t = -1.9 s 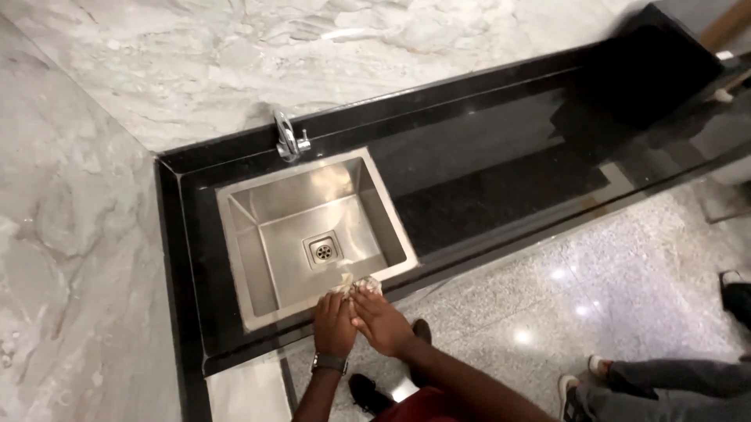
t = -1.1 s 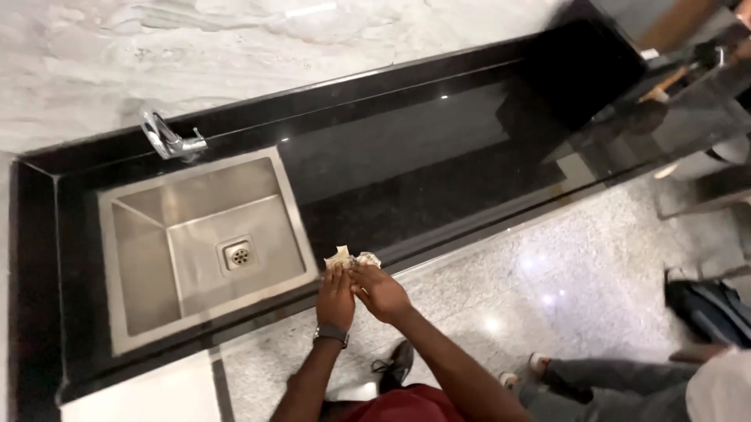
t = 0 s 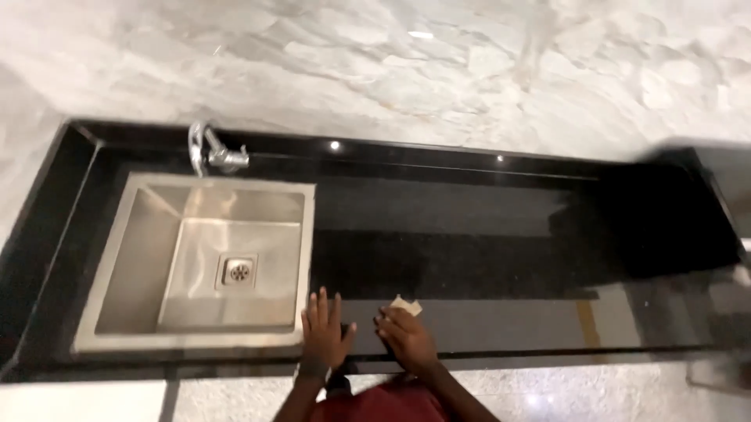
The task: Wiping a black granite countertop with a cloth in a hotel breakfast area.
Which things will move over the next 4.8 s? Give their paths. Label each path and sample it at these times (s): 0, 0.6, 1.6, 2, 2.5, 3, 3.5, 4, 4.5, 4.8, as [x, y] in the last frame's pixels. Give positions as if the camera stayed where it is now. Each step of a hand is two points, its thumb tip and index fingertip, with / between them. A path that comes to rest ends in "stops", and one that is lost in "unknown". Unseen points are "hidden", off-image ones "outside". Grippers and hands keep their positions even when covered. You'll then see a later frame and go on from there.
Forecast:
cream patterned cloth: [402, 311] [439, 242] [382, 233] [350, 250] [403, 290] [453, 189] [361, 266] [433, 241] [354, 176] [357, 204]
left hand: [354, 325]/[335, 294] [363, 305]/[344, 280] [400, 248]/[376, 213] [372, 263]/[340, 233] [387, 299]/[376, 269] [374, 298]/[359, 269] [368, 292]/[347, 269] [430, 254]/[443, 232] [369, 185]/[367, 165] [364, 227]/[363, 207]
right hand: [385, 330]/[380, 315] [424, 244]/[439, 222] [470, 300]/[470, 286] [473, 301]/[472, 287] [399, 303]/[396, 278] [433, 187]/[442, 176] [362, 274]/[356, 253] [467, 284]/[472, 267] [474, 283]/[481, 266] [475, 281]/[482, 263]

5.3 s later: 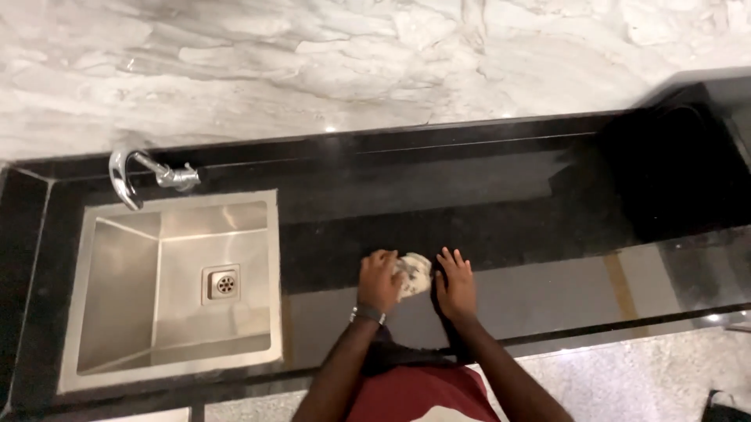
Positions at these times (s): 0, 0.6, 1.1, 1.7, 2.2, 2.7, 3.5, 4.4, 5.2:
cream patterned cloth: [411, 274] [383, 253] [394, 228] [366, 297] [365, 246] [405, 300] [308, 311] [401, 329] [500, 310]
left hand: [407, 273]/[402, 253] [362, 263]/[352, 253] [341, 303]/[318, 277] [338, 303]/[321, 277] [334, 301]/[317, 280] [372, 315]/[366, 303] [323, 315]/[298, 295] [384, 346]/[377, 331] [395, 347]/[385, 347]
right hand: [437, 274]/[438, 255] [380, 283]/[383, 269] [387, 233]/[394, 206] [361, 313]/[357, 280] [364, 253]/[361, 241] [410, 319]/[399, 311] [456, 302]/[459, 307] [392, 352]/[388, 327] [491, 314]/[498, 298]

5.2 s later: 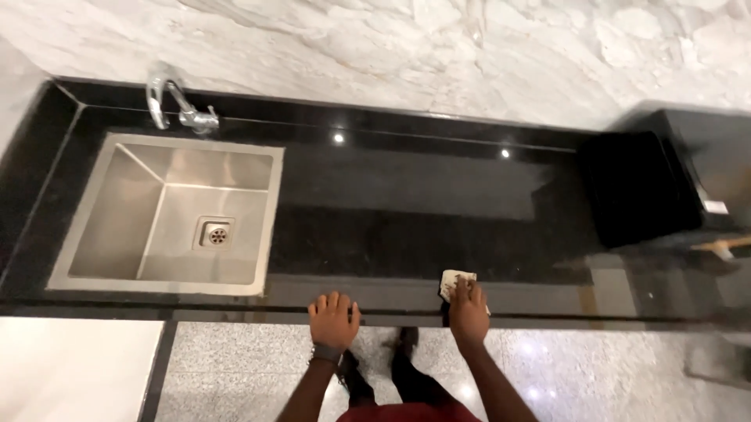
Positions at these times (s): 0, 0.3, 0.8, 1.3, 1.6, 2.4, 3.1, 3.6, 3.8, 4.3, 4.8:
cream patterned cloth: [459, 287] [450, 267] [491, 265] [434, 249] [457, 281] [353, 222] [447, 238] [479, 240] [483, 186] [386, 237] [418, 216]
left hand: [354, 303]/[345, 302] [361, 300]/[348, 292] [368, 276]/[357, 288] [408, 263]/[397, 252] [451, 286]/[431, 253] [370, 236]/[355, 213] [456, 262]/[449, 227] [374, 273]/[349, 246] [379, 270]/[353, 244] [373, 264]/[351, 243] [438, 234]/[429, 202]
right hand: [451, 290]/[459, 277] [431, 280]/[443, 253] [478, 271]/[482, 249] [422, 259]/[425, 236] [449, 296]/[447, 278] [476, 248]/[471, 240] [472, 242]/[470, 232] [463, 254]/[469, 231] [462, 198]/[470, 177] [386, 259]/[377, 236] [493, 252]/[501, 234]

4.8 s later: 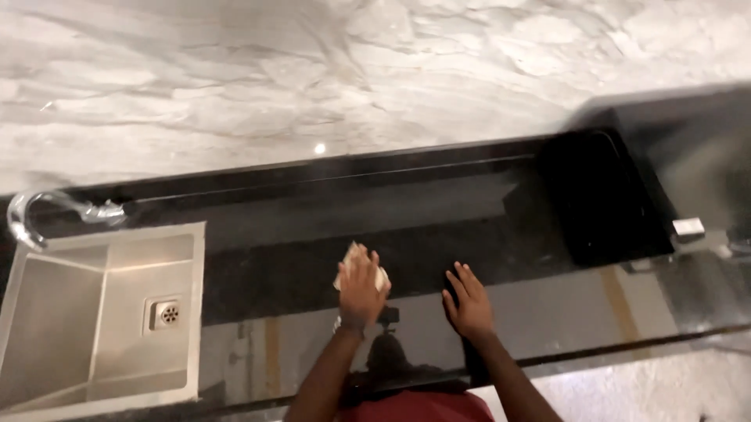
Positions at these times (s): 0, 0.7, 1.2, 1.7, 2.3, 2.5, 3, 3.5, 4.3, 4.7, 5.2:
cream patterned cloth: [360, 270] [361, 214] [414, 274] [413, 280] [412, 271] [425, 228] [364, 218] [451, 258] [373, 312] [359, 236] [455, 280]
left hand: [386, 283]/[369, 253] [387, 220]/[360, 196] [424, 283]/[425, 259] [404, 274]/[396, 269] [347, 284]/[335, 271] [354, 290]/[326, 269] [373, 321]/[333, 273] [366, 306]/[329, 265] [385, 312]/[360, 282] [380, 245]/[359, 214] [459, 293]/[453, 267]
right hand: [445, 292]/[449, 273] [443, 293]/[448, 274] [446, 286]/[450, 266] [440, 278]/[444, 263] [398, 286]/[401, 258] [410, 239]/[416, 215] [351, 231]/[355, 208] [439, 272]/[439, 249] [417, 303]/[414, 287] [446, 314]/[462, 290] [467, 308]/[468, 280]

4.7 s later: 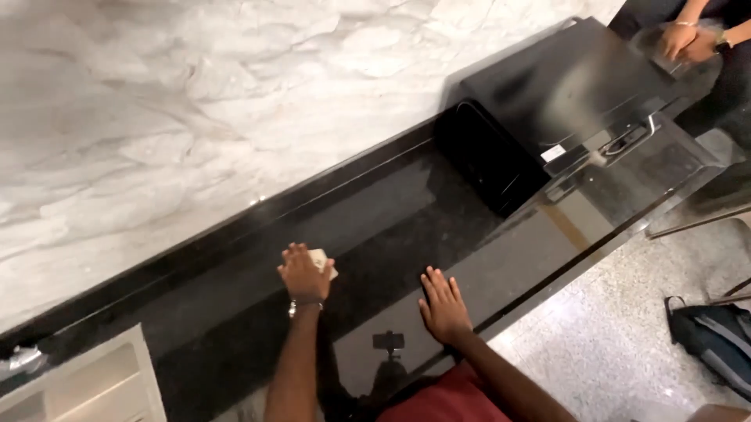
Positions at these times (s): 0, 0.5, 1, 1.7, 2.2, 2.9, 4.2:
cream patterned cloth: [316, 265] [417, 265] [426, 205] [425, 263] [378, 214] [455, 175] [462, 183]
left hand: [338, 265]/[307, 245] [427, 275]/[411, 255] [415, 301]/[385, 286] [423, 267]/[416, 261] [385, 226]/[375, 217] [438, 295]/[401, 273] [469, 206]/[455, 184]
right hand: [420, 299]/[425, 272] [435, 285]/[426, 261] [428, 221]/[418, 202] [464, 262]/[451, 255] [477, 255]/[467, 239] [426, 194]/[435, 167] [501, 228]/[504, 236]

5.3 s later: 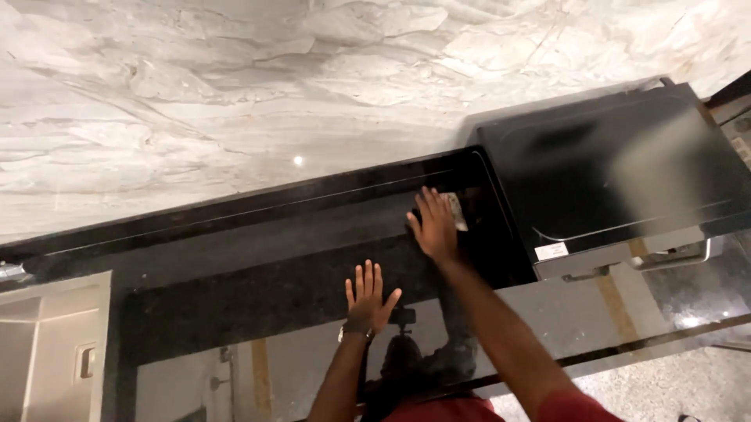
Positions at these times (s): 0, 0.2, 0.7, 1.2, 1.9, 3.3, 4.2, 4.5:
cream patterned cloth: [447, 212] [441, 211] [387, 220] [391, 254] [326, 304] [309, 354] [296, 398] [252, 411]
left hand: [398, 292]/[375, 265] [400, 292]/[374, 264] [404, 294]/[381, 266] [393, 292]/[376, 269] [340, 318]/[330, 294] [221, 419]/[209, 396] [306, 407]/[292, 373] outside/[247, 389]
right hand: [410, 215]/[422, 194] [409, 226]/[442, 209] [389, 242]/[397, 212] [396, 277]/[399, 251] [417, 287]/[419, 269] [303, 381]/[303, 347] [324, 381]/[323, 367] [341, 355]/[342, 341]

